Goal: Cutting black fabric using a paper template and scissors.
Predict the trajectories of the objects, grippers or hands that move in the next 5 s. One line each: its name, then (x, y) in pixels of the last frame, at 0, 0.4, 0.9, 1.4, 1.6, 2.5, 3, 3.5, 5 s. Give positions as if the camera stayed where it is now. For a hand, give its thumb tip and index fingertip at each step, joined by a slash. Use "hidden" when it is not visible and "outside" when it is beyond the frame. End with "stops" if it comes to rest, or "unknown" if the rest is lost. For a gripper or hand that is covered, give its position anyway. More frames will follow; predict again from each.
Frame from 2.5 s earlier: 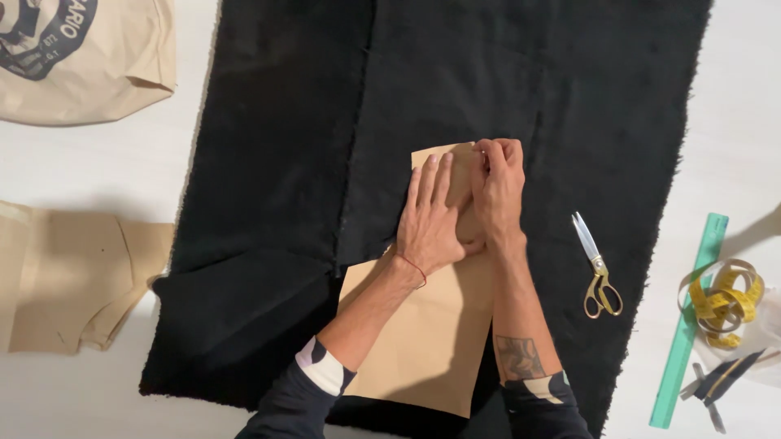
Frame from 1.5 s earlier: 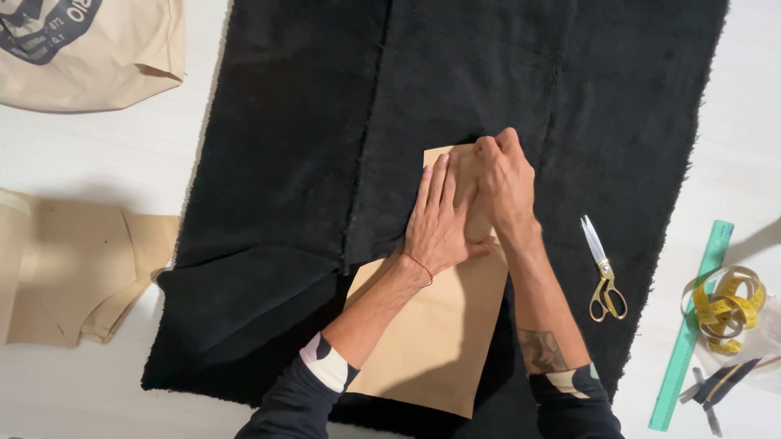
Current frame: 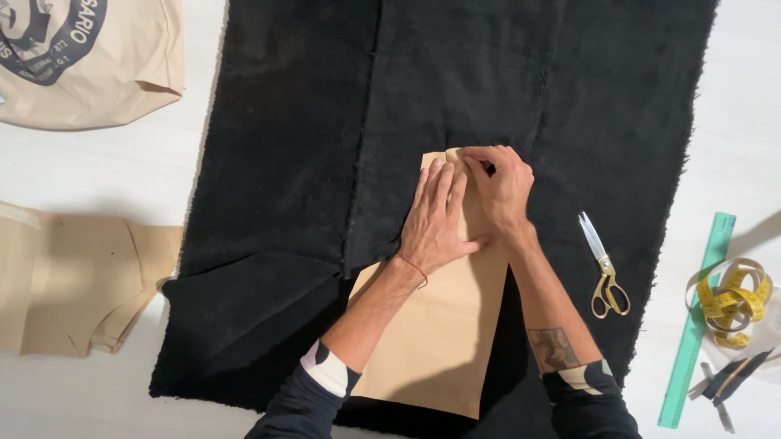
left hand: (486, 241)/(460, 170) (487, 239)/(462, 167) (479, 237)/(455, 172) (480, 230)/(453, 172) (478, 231)/(453, 174) (481, 232)/(455, 171) (476, 232)/(453, 171) (477, 231)/(451, 172) (484, 245)/(479, 185)
right hand: (469, 159)/(469, 148) (465, 162)/(463, 151) (472, 161)/(472, 153) (476, 156)/(477, 150) (474, 160)/(472, 151) (471, 157)/(469, 152) (464, 157)/(465, 154) (462, 162)/(462, 156) (574, 387)/(583, 375)

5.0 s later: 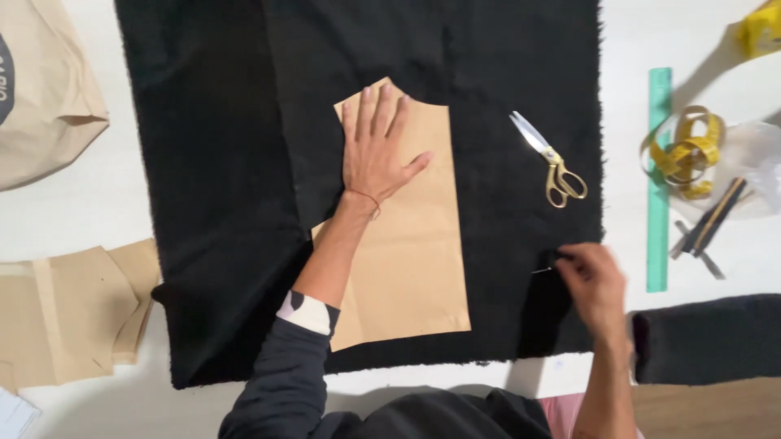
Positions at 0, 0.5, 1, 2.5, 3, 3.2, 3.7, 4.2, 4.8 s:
small metal sewing pin: (542, 271) (534, 247) (460, 132) hidden hidden hidden hidden hidden hidden
left hand: (430, 152)/(403, 94) (426, 144)/(401, 85) (430, 114)/(443, 86) (430, 97)/(438, 94) (434, 99)/(436, 96) (430, 98)/(438, 95) (425, 100)/(436, 91) (416, 105)/(437, 89) (418, 100)/(441, 80)
right hand: (559, 258)/(565, 244) (548, 253)/(546, 246) (475, 137)/(483, 124) (429, 119)/(436, 110) (425, 116)/(435, 112) (426, 116)/(435, 110) (444, 107)/(452, 103) (449, 104)/(456, 98) (452, 102)/(458, 97)

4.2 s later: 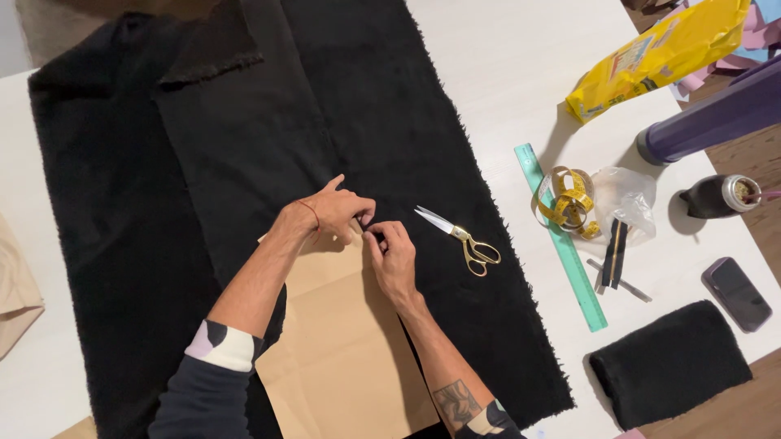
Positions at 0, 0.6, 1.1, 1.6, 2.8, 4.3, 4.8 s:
left hand: (343, 242)/(357, 225) (346, 236)/(360, 217) (352, 242)/(361, 216) (348, 237)/(366, 221) (364, 299)/(352, 243) (365, 281)/(359, 242) (367, 296)/(357, 253)
right hand: (366, 235)/(371, 230) (369, 233)/(372, 228) (358, 242)/(370, 232) (361, 246)/(373, 237) (374, 271)/(372, 257) (369, 317)/(371, 280) (412, 368)/(418, 331)

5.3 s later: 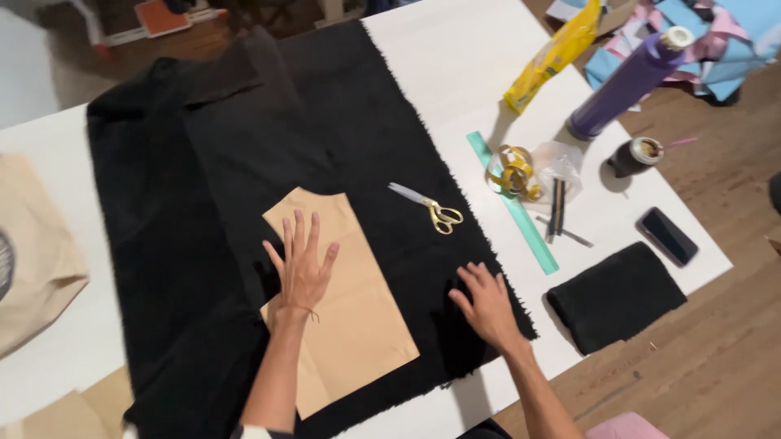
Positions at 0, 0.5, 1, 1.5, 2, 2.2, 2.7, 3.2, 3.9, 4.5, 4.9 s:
gold-handled scissors: (430, 205) (430, 205) (447, 194) (467, 206) (361, 282) (342, 287) (345, 300) (417, 250) (402, 238) (383, 218) (381, 214)
left hand: (339, 249)/(316, 217) (315, 317)/(287, 298) (298, 314)/(296, 305) (304, 271)/(296, 259) (294, 270)/(296, 255) (308, 282)/(298, 255) (298, 276)/(296, 261) (302, 275)/(302, 258) (299, 268)/(311, 249) (300, 266)/(304, 252) (298, 266)/(297, 253)
right hand: (454, 294)/(463, 271) (496, 232)/(496, 213) (476, 217)/(479, 204) (475, 226)/(487, 210) (396, 289)/(381, 313) (372, 290)/(364, 324) (361, 300)/(355, 334) (403, 270)/(408, 266) (393, 262)/(405, 253) (370, 244)/(379, 224) (366, 239)/(380, 224)

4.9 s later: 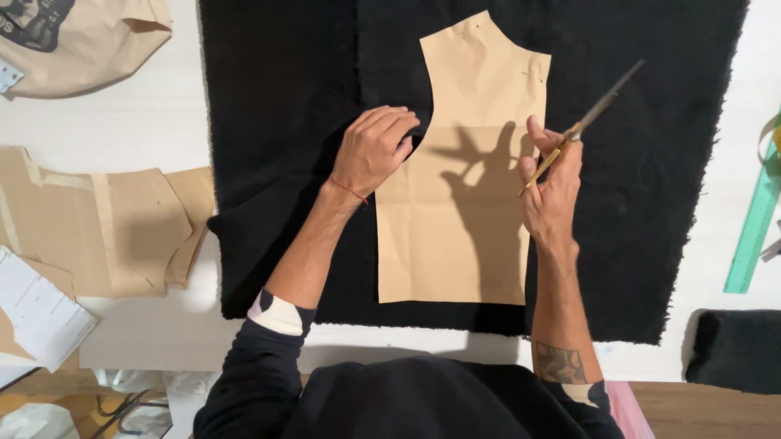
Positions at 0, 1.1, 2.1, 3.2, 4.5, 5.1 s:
gold-handled scissors: (574, 132) (574, 113) (618, 223) (468, 205) (454, 210) (433, 204)
left hand: (406, 135)/(412, 119) (412, 132)/(436, 111) (414, 133)/(419, 103) (417, 125)/(423, 92) (415, 128)/(427, 90) (409, 136)/(417, 104)
right hand: (521, 152)/(547, 131) (529, 133)/(535, 137) (615, 216)/(574, 228) (499, 210)/(449, 235) (478, 210)/(437, 229) (456, 208)/(415, 236)

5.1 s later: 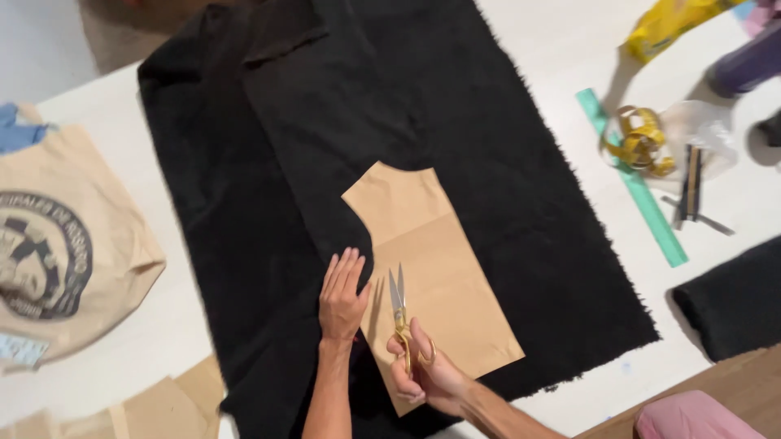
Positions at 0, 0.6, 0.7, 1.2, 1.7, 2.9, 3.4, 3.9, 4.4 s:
gold-handled scissors: (400, 317) (380, 342) (383, 346) (379, 321) (377, 312) (377, 312) (376, 309) (379, 327) (379, 326)
left hand: (368, 276)/(362, 252) (363, 299)/(357, 280) (363, 300)/(358, 279) (365, 299)/(358, 279) (362, 302)/(356, 283) (363, 305)/(356, 289) (363, 305)/(355, 291) (353, 297)/(347, 270) (351, 281)/(358, 262)
right hand: (418, 312)/(398, 350) (388, 344)/(383, 381) (394, 345)/(389, 384) (382, 324)/(378, 359) (375, 320)/(374, 351) (374, 322)/(370, 345) (375, 319)/(371, 348) (387, 328)/(381, 362) (383, 323)/(379, 358)

